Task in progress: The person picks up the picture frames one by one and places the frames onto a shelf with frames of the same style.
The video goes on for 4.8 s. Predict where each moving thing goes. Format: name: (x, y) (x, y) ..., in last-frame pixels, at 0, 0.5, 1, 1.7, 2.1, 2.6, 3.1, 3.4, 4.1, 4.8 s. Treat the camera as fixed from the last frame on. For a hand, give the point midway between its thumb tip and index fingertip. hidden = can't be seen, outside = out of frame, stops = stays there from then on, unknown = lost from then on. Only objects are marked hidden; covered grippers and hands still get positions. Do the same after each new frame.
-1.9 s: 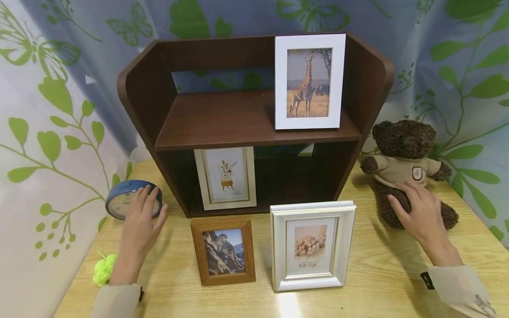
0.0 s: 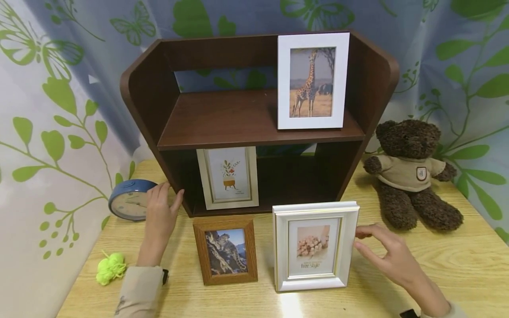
white frame with pink flower picture: (313, 247) (313, 247) (314, 247) (314, 247) (313, 247) (313, 240) (311, 226) (311, 215) (307, 191) (299, 182)
right hand: (347, 234) (343, 238) (340, 237) (340, 239) (341, 240) (339, 232) (337, 219) (338, 209) (334, 187) (323, 178)

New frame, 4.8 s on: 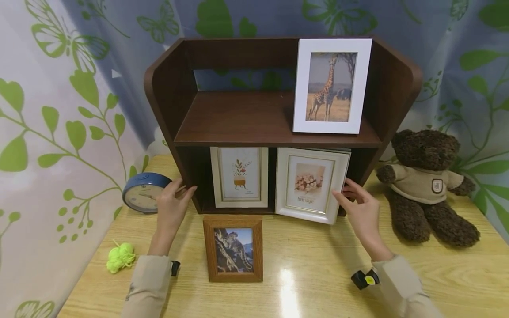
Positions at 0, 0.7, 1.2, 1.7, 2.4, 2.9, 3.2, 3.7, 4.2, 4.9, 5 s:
left hand: (197, 183) (197, 182) (197, 183) (197, 183) (197, 182) (197, 183) (197, 183) (197, 183) (196, 183) (192, 196) (194, 199)
right hand: (334, 183) (329, 179) (328, 175) (327, 173) (327, 173) (327, 176) (328, 178) (332, 184) (343, 188) (355, 183) (354, 183)

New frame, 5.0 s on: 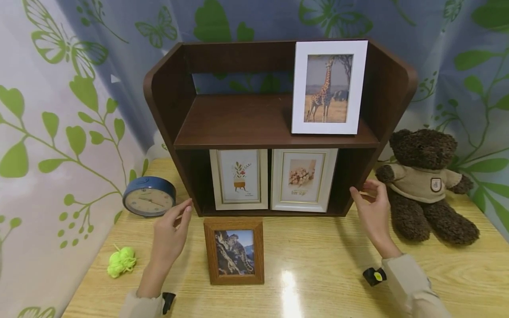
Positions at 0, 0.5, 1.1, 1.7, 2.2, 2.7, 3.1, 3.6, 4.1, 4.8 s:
wooden frame with leopard picture: (235, 252) (235, 252) (235, 252) (235, 252) (236, 251) (239, 247) (238, 240) (238, 224) (232, 207) (227, 182)
left hand: (194, 202) (209, 224) (216, 241) (221, 247) (218, 241) (220, 237) (220, 232) (219, 217) (211, 204) (205, 182)

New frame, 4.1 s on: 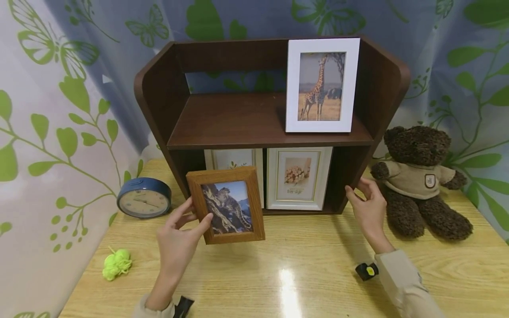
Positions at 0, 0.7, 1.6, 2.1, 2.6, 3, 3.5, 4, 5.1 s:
wooden frame with leopard picture: (227, 207) (222, 182) (215, 144) (212, 118) (219, 97) (223, 93) (226, 91) stops
left hand: (205, 204) (199, 182) (188, 147) (184, 121) (195, 99) (201, 92) (204, 91) (205, 91) (199, 113)

